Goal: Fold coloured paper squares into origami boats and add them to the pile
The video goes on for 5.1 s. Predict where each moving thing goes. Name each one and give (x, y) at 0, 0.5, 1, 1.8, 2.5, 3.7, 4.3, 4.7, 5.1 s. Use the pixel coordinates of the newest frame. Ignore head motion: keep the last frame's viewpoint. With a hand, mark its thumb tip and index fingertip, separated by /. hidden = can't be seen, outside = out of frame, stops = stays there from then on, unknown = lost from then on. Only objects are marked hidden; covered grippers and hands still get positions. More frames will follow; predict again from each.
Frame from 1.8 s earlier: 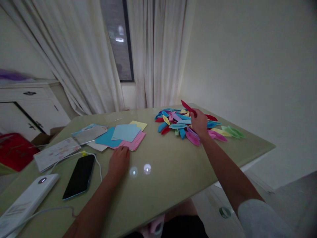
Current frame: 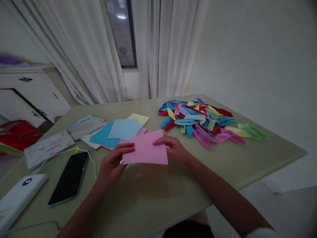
pink paper square: (147, 149) (145, 149) (145, 176) (149, 179) (149, 173) (137, 157) (146, 155) (149, 155) (147, 149)
left hand: (131, 155)/(134, 150) (140, 159)/(132, 142) (144, 155)/(146, 156) (144, 158)/(145, 153) (141, 155)/(139, 150) (124, 144)/(123, 146) (129, 148)/(135, 147) (132, 150)/(135, 148) (131, 149)/(131, 147)
right hand: (157, 149)/(153, 145) (158, 140)/(161, 145) (150, 156)/(150, 147) (150, 158)/(149, 148) (151, 148)/(153, 155) (154, 151)/(153, 158) (158, 143)/(159, 147) (158, 141)/(160, 145) (159, 139)/(159, 137)

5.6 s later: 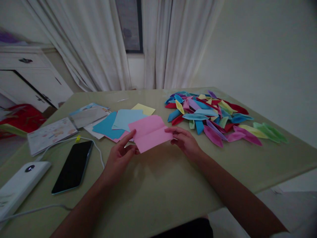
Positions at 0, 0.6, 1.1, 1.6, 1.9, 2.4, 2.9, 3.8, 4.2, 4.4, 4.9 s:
pink paper square: (150, 134) (148, 132) (150, 133) (153, 135) (153, 134) (152, 134) (165, 138) (149, 131) (158, 131) (164, 151) (159, 160)
left hand: (138, 147)/(134, 130) (140, 144)/(142, 146) (142, 147)/(139, 135) (144, 149)/(142, 136) (144, 148)/(141, 136) (143, 147)/(140, 135) (154, 157)/(150, 142) (145, 148)/(138, 135) (142, 149)/(139, 141) (140, 147)/(136, 133) (148, 159)/(152, 150)
right hand: (172, 136)/(167, 131) (166, 142)/(162, 136) (166, 137)/(168, 141) (166, 135)/(173, 140) (166, 135)/(174, 138) (168, 134)/(175, 133) (151, 155)/(143, 156) (158, 147)/(156, 143) (167, 140)/(169, 137) (166, 142)/(166, 140) (163, 143)/(165, 139)

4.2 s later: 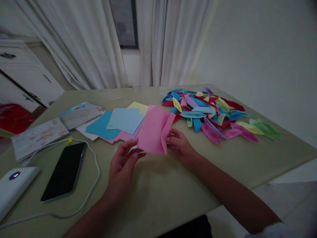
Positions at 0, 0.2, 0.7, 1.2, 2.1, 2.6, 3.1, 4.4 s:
pink paper square: (155, 130) (162, 151) (157, 161) (154, 150) (147, 142) (149, 142) (149, 144) (148, 138)
left hand: (138, 150)/(136, 142) (137, 148)/(132, 133) (145, 160)/(149, 151) (147, 159)/(148, 147) (139, 148)/(135, 148) (140, 148)/(139, 141) (136, 146)/(135, 139) (138, 144)/(136, 143)
right hand: (165, 140)/(167, 136) (163, 142)/(164, 139) (160, 143)/(162, 138) (161, 141)/(166, 134) (158, 152)/(155, 138) (159, 145)/(158, 141) (160, 143)/(166, 141) (168, 130)/(161, 131)

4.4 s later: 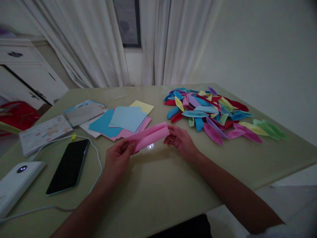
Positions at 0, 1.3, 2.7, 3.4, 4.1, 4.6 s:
pink paper square: (149, 137) (164, 142) (160, 142) (153, 140) (156, 155) (154, 165)
left hand: (139, 142)/(137, 141) (154, 153)/(153, 155) (149, 149)/(148, 158) (142, 144)/(141, 144) (158, 160)/(157, 158) (162, 161)/(164, 171)
right hand: (170, 129)/(163, 130) (158, 144)/(154, 146) (164, 135)/(158, 145) (167, 131)/(166, 131) (168, 139)/(158, 135) (158, 153)/(150, 157)

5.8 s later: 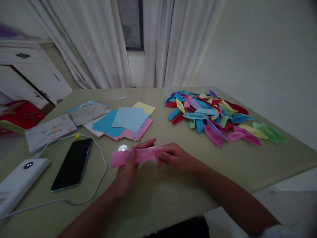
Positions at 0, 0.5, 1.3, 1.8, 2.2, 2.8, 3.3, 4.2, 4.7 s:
pink paper square: (138, 156) (156, 140) (154, 141) (159, 142) (162, 141) (155, 143) (151, 146) (153, 143) (154, 142)
left hand: (134, 144)/(149, 142) (138, 141)/(140, 139) (137, 141)/(134, 141) (143, 148)/(150, 153) (147, 153)/(149, 153) (152, 161)/(157, 157) (154, 165)/(154, 159) (151, 157)/(151, 159) (151, 157)/(150, 157)
right hand: (157, 154)/(160, 165) (170, 131)/(175, 144) (164, 138)/(162, 136) (169, 130)/(168, 138) (173, 126)/(169, 131) (162, 142)/(163, 128) (160, 153)/(159, 154) (159, 162)/(159, 161) (161, 165)/(158, 166)

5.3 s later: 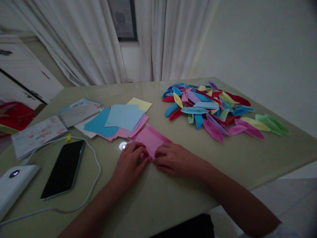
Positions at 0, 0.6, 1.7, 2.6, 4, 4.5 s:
left hand: (148, 155)/(148, 155) (148, 165)/(152, 156) (137, 164)/(152, 162) (138, 162)/(150, 160) (140, 163)/(153, 160) (138, 165)/(153, 160)
right hand: (157, 166)/(157, 165) (162, 146)/(166, 143) (154, 157)/(155, 158) (158, 164)/(157, 163) (155, 157)/(154, 156) (161, 160)/(154, 161)

